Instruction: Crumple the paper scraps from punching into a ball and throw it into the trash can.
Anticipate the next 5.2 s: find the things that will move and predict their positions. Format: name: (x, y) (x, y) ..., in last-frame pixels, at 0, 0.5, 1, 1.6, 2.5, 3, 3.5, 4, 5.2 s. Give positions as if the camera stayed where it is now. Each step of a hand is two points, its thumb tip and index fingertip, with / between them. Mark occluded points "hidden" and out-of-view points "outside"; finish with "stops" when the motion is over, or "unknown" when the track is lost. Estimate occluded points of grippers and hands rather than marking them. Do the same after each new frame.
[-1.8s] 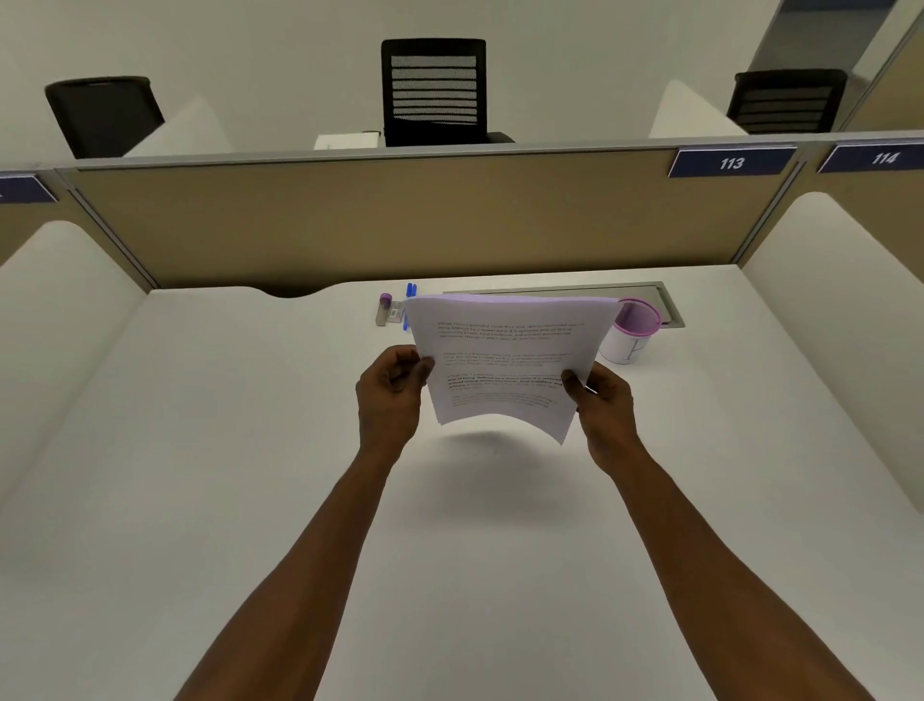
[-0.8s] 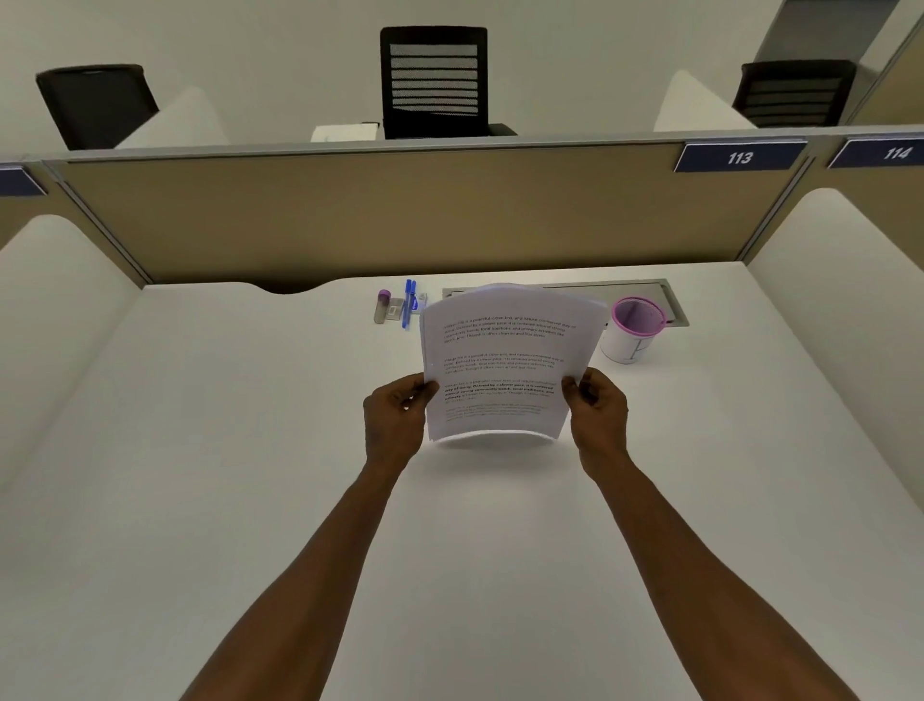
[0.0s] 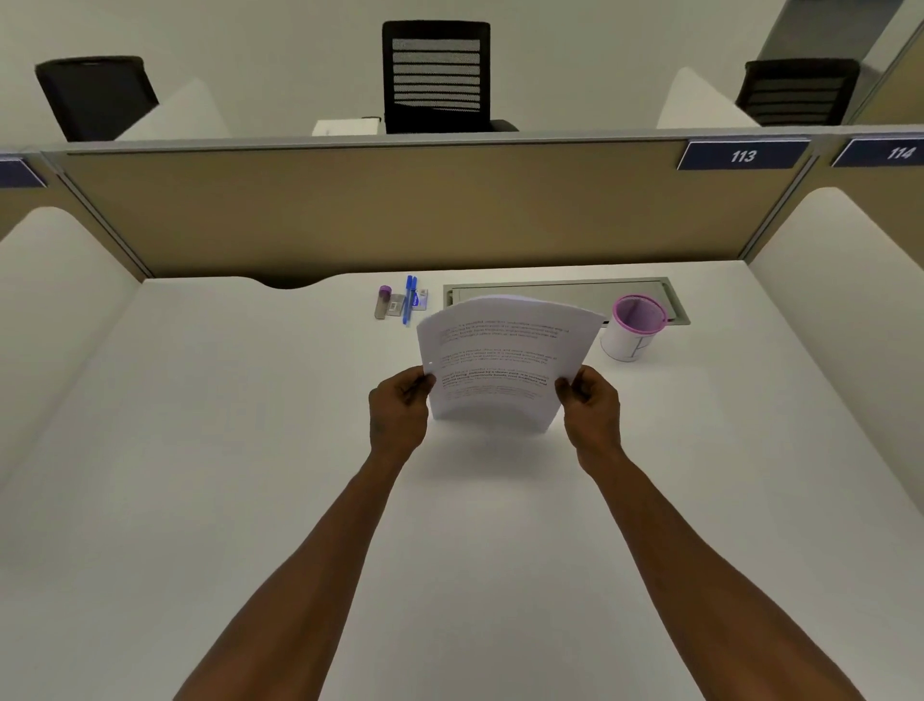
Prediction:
stack of printed paper sheets: (500, 363) (495, 350) (440, 345) (340, 394) (335, 405) stops
left hand: (427, 379)/(431, 366) (418, 365)/(424, 353) (363, 349)/(367, 343) (272, 389)/(275, 373) (285, 394)/(275, 385) (288, 398)/(269, 392) (288, 399)/(269, 394) (303, 396)/(279, 379) (479, 469)/(471, 433)
right hand: (561, 381)/(556, 375) (564, 361)/(558, 360) (507, 349)/(500, 340) (395, 387)/(390, 380) (398, 404)/(395, 392) (398, 401)/(391, 404) (399, 406)/(387, 405) (404, 391)/(411, 380) (511, 457)/(497, 432)

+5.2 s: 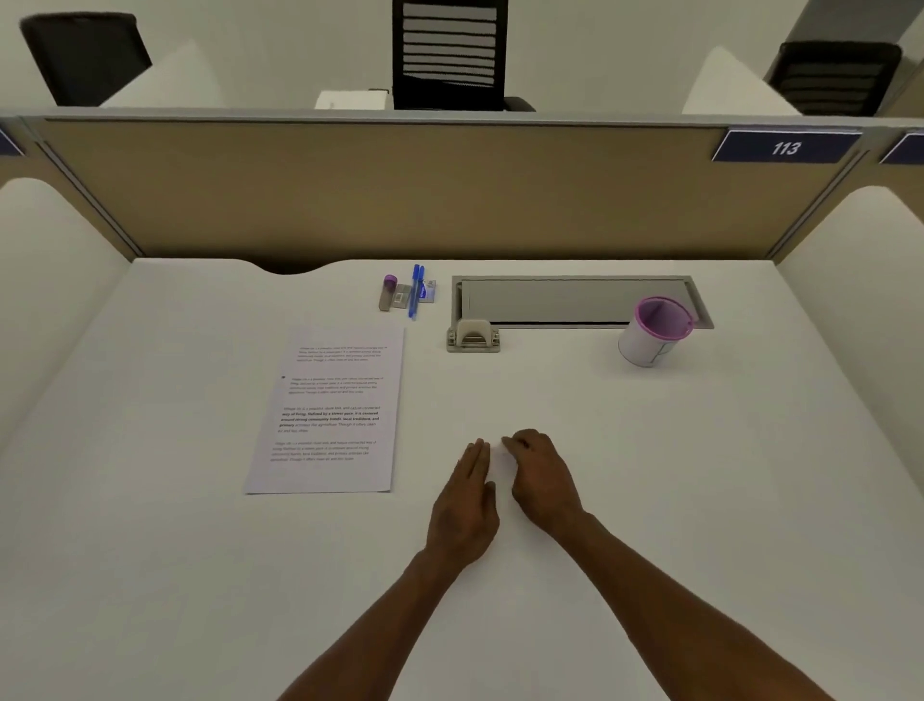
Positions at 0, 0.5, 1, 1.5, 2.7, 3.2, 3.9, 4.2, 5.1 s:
clump of small white paper scraps: (500, 461) (503, 463) (492, 464) (489, 465) hidden hidden (654, 299) (695, 273) (662, 311)
left hand: (488, 480)/(480, 440) (488, 465)/(495, 446) (478, 475)/(482, 446) (485, 464)/(494, 456) (478, 456)/(488, 461) (473, 463)/(483, 468) (656, 297)/(654, 294) (695, 274)/(694, 270) (656, 305)/(659, 303)
right hand: (521, 466)/(507, 439) (521, 465)/(502, 447) (512, 470)/(496, 453) (504, 467)/(493, 463) (499, 457)/(491, 463) (505, 464)/(498, 463) (657, 298)/(658, 306) (697, 280)/(694, 282) (665, 314)/(668, 310)

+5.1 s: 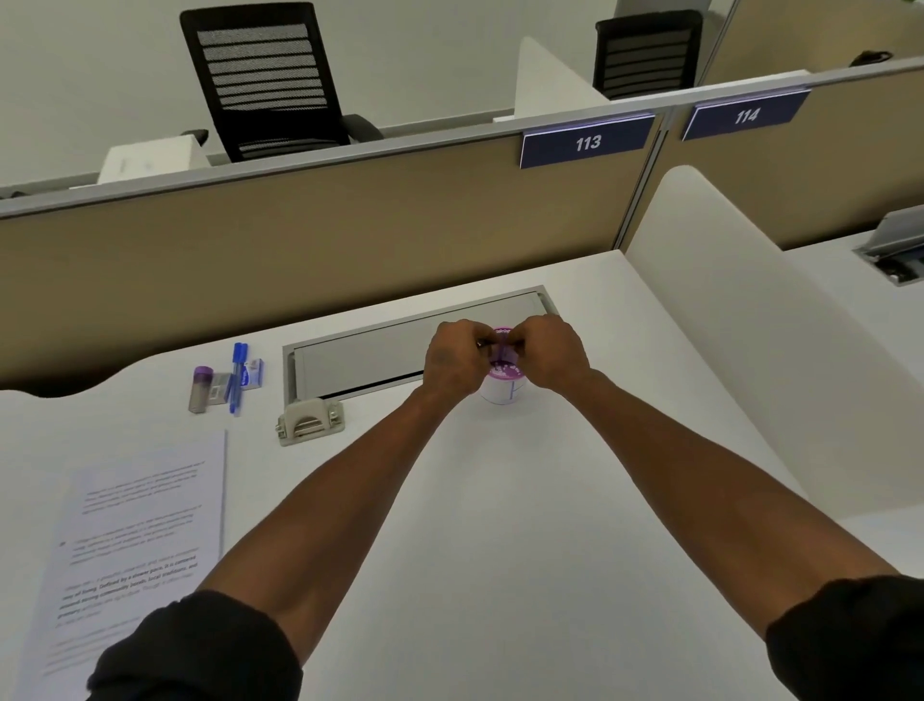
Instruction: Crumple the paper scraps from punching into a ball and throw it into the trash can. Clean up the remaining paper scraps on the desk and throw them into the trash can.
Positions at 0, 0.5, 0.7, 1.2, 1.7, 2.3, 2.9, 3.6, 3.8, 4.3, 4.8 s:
clump of small white paper scraps: (501, 347) (503, 369) (503, 369) (503, 369) (503, 369) hidden hidden hidden hidden hidden hidden
left hand: (490, 344)/(494, 339) (441, 406)/(441, 398) (407, 514)/(404, 506) (354, 581)/(348, 578) (328, 579)/(326, 569) (289, 602)/(294, 577) (301, 641)/(272, 591) (294, 680)/(256, 624) (335, 687)/(302, 626) (307, 684)/(281, 625) (305, 695)/(269, 638)
right hand: (502, 351)/(507, 343) (535, 362)/(532, 362) (528, 420)/(525, 417) (513, 421)/(514, 427) (520, 344)/(514, 347) (479, 354)/(474, 355) (351, 612)/(348, 556) (337, 591)/(317, 550) (353, 654)/(322, 610) (342, 639)/(340, 580) (376, 636)/(344, 599)

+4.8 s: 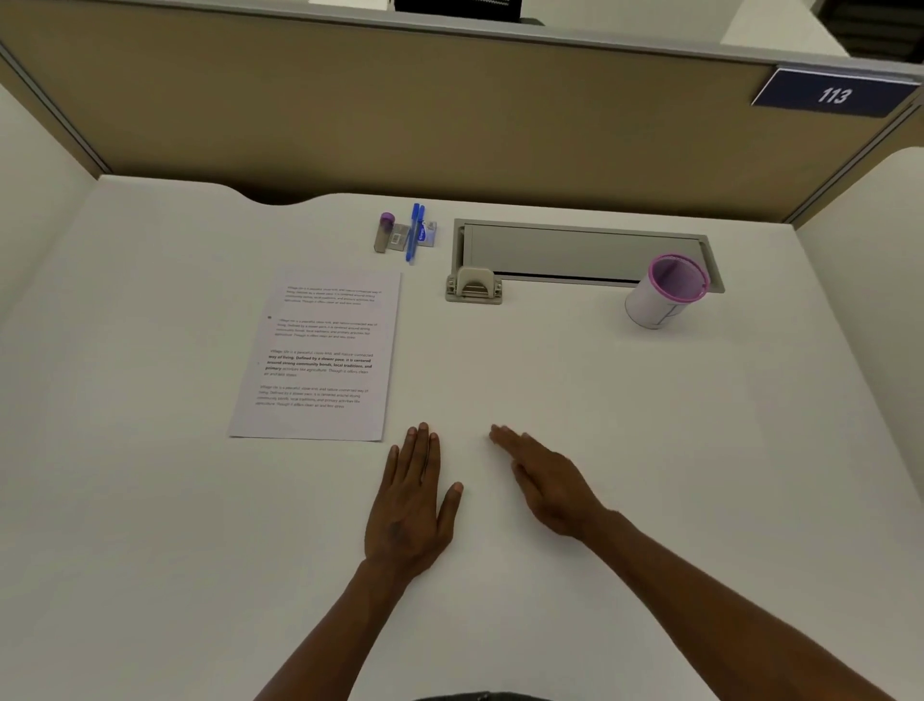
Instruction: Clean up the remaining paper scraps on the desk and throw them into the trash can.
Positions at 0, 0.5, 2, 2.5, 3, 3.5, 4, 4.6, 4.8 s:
right hand: (519, 461)/(500, 425) (488, 470)/(499, 429) (498, 440)/(494, 446) (513, 417)/(515, 412) (721, 242)/(720, 241) (662, 280)/(663, 273) (677, 258)/(670, 263) (522, 449)/(507, 433) (523, 453)/(509, 441)

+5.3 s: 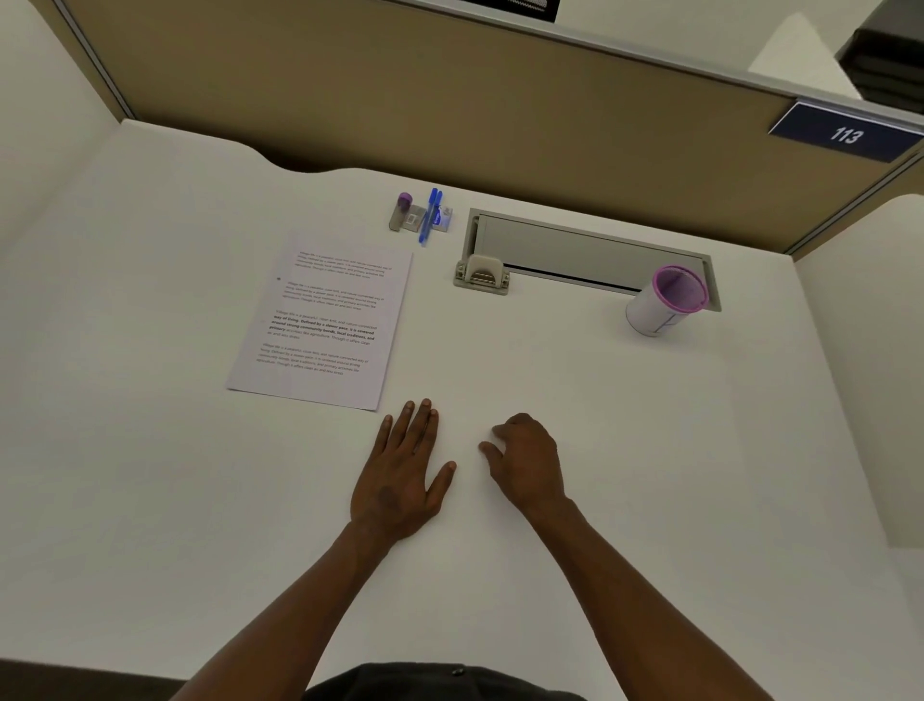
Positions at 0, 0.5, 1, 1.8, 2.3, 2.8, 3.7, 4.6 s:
right hand: (485, 440)/(495, 430) (515, 437)/(508, 433) (619, 366)/(619, 363) (689, 275)/(694, 282) (591, 363)/(579, 358) (516, 428)/(517, 435) (573, 392)/(574, 396) (697, 287)/(709, 281)

